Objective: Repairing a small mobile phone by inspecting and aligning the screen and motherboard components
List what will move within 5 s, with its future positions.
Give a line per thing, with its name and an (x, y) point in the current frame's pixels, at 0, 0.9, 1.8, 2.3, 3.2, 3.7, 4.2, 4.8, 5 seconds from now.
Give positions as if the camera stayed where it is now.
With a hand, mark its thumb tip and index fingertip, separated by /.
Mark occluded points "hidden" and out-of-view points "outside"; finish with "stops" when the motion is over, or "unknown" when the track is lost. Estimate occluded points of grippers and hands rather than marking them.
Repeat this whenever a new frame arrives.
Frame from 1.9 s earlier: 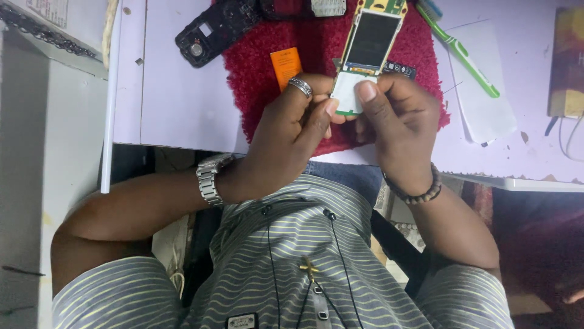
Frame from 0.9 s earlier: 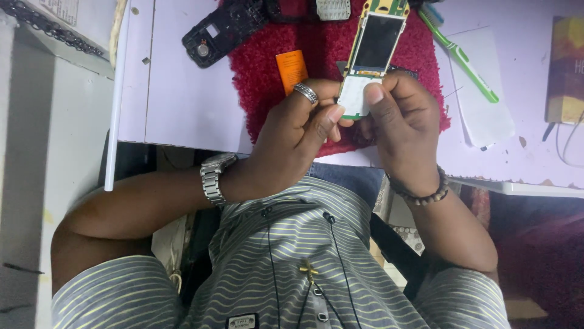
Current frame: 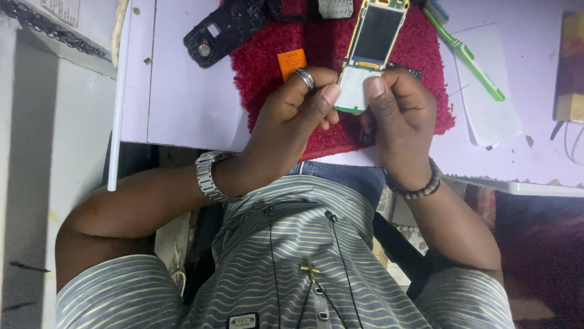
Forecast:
phone circuit board with screen: (370, 55) (370, 57) (369, 59) (378, 67) (376, 69) (377, 80) (376, 81) (373, 67) (374, 68)
left hand: (334, 93)/(346, 90) (333, 97)/(320, 92) (333, 89)/(325, 89) (336, 97)/(329, 97) (332, 92)/(319, 92) stops
right hand: (375, 82)/(371, 102) (366, 90)/(362, 102) (349, 97)/(355, 100) (381, 82)/(367, 95) (366, 94)/(356, 82) (352, 98)/(353, 93) (350, 95)/(352, 98) (343, 105)/(349, 83) (357, 105)/(347, 86)

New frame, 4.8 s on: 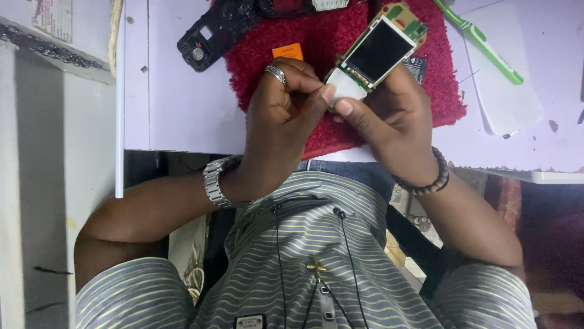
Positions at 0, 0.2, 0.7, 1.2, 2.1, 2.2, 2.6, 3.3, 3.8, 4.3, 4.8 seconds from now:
phone circuit board with screen: (370, 59) (370, 61) (371, 61) (369, 62) (370, 63) (370, 63) (370, 64) (378, 60) (344, 49) (328, 48) (326, 56)
left hand: (329, 90)/(318, 89) (330, 91)/(317, 91) (328, 89)/(317, 91) (326, 90)/(315, 91) (328, 92)/(313, 94) (328, 92)/(313, 94) (328, 92)/(314, 94) (334, 99)/(314, 81) (335, 99)/(323, 80) (319, 85)/(311, 87) (319, 85)/(307, 95)
right hand: (341, 102)/(347, 77) (354, 101)/(345, 81) (348, 100)/(344, 84) (348, 101)/(344, 83) (356, 95)/(347, 81) (356, 95)/(344, 82) (355, 94)/(343, 86) (362, 93)/(351, 79) (385, 80)/(360, 61) (352, 89)/(345, 82) (347, 98)/(346, 96)

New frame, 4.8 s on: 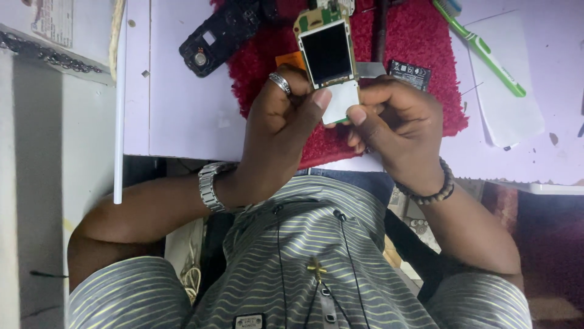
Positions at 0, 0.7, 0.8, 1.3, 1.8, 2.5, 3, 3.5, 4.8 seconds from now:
phone circuit board with screen: (331, 67) (338, 67) (335, 65) (345, 58) (357, 58) (328, 62) (325, 73) (336, 80) (328, 77)
left hand: (324, 96)/(311, 106) (327, 97)/(319, 106) (324, 96)/(318, 103) (316, 91)/(330, 96) (342, 114)/(339, 110) (296, 96)/(299, 51) (286, 77)/(310, 40) (296, 82)/(319, 38) (288, 83)/(298, 43)
right hand: (351, 109)/(350, 106) (360, 107)/(354, 88) (363, 111)/(350, 89) (361, 101)/(357, 76) (369, 102)/(367, 80) (357, 102)/(365, 56) (374, 87)/(372, 79) (362, 89)/(374, 79) (371, 95)/(371, 52)

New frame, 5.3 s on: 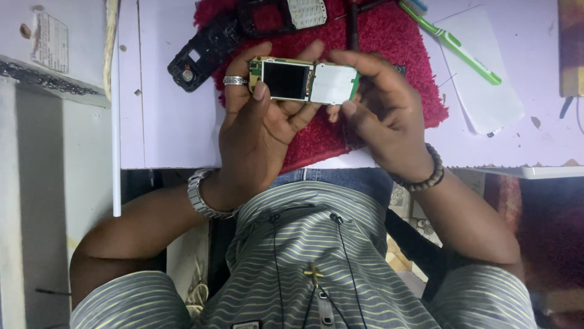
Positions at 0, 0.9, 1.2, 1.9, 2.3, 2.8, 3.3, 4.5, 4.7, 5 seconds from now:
phone circuit board with screen: (301, 81) (293, 78) (298, 82) (300, 79) (297, 76) (296, 76) (296, 77) (324, 76) stops
translucent keypad membrane: (351, 135) (357, 135) (357, 118) (320, 100) (312, 104) (310, 105) (310, 105) (320, 102) stops
left hand: (262, 89)/(271, 51) (276, 95)/(281, 39) (276, 94)/(296, 48) (277, 90)/(299, 50) (279, 87)/(300, 48) (279, 87)/(300, 48) (278, 91)/(299, 52) (312, 114)/(315, 76) (309, 113)/(317, 81) (305, 110)/(317, 86)
right hand: (341, 101)/(337, 57) (365, 141)/(356, 131) (353, 137)/(359, 111) (326, 99)/(339, 76) (320, 105)/(337, 89) (318, 105)/(338, 92) (315, 108)/(333, 93) (325, 108)/(341, 95) stops

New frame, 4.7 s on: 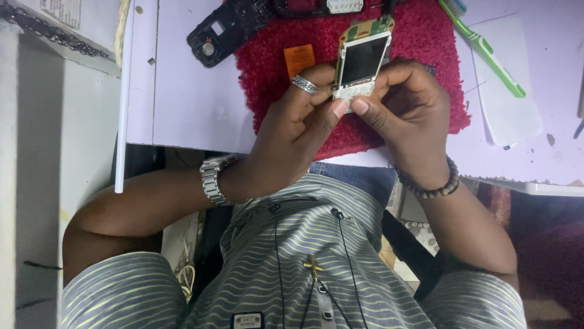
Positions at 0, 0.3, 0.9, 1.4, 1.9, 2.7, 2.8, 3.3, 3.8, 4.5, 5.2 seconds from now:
phone circuit board with screen: (361, 68) (359, 69) (349, 62) (342, 54) (341, 56) (341, 55) (340, 55) (335, 57) (338, 60) (344, 66) (347, 67)
translucent keypad membrane: (353, 93) (353, 97) (347, 95) (345, 89) (340, 91) (344, 89) (344, 89) (342, 89) (343, 94) (346, 98) (347, 100)
left hand: (344, 106)/(354, 72) (341, 102)/(354, 78) (335, 94)/(341, 73) (332, 86)/(342, 56) (318, 78)/(340, 54) (332, 81)/(340, 58) (334, 85)/(340, 54) (334, 85)/(337, 66) (332, 86)/(321, 89) (337, 92)/(339, 77) (340, 94)/(344, 80)
right hand: (355, 102)/(374, 91) (355, 103)/(373, 91) (355, 103)/(364, 86) (340, 108)/(361, 73) (338, 112)/(358, 76) (342, 111)/(378, 65) (343, 112)/(378, 78) (346, 103)/(359, 94) (354, 104)/(357, 107) (353, 106)/(358, 113) (356, 108)/(360, 115)

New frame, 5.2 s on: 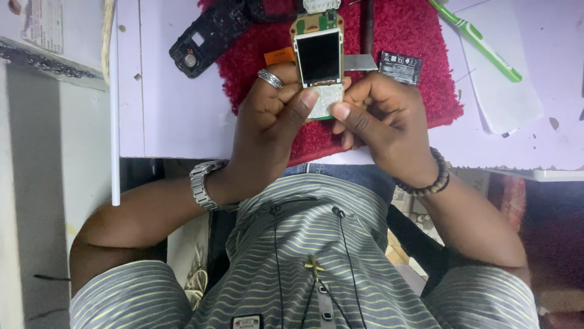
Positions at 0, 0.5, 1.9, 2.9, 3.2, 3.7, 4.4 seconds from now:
phone circuit board with screen: (321, 68) (325, 73) (312, 62) (333, 45) stops
translucent keypad membrane: (325, 101) (328, 100) (322, 94) (337, 78) (334, 81) (334, 80) (340, 79)
left hand: (314, 95)/(319, 81) (314, 95)/(319, 89) (307, 90)/(313, 70) (321, 95)/(318, 97) (318, 94)/(315, 92) (316, 92)/(315, 89) (308, 90)/(323, 87)
right hand: (335, 107)/(341, 114) (341, 95)/(345, 89) (341, 94)/(342, 100) (359, 82)/(356, 87) (353, 87)/(353, 91) (352, 85)/(351, 92) (362, 80)/(360, 85)

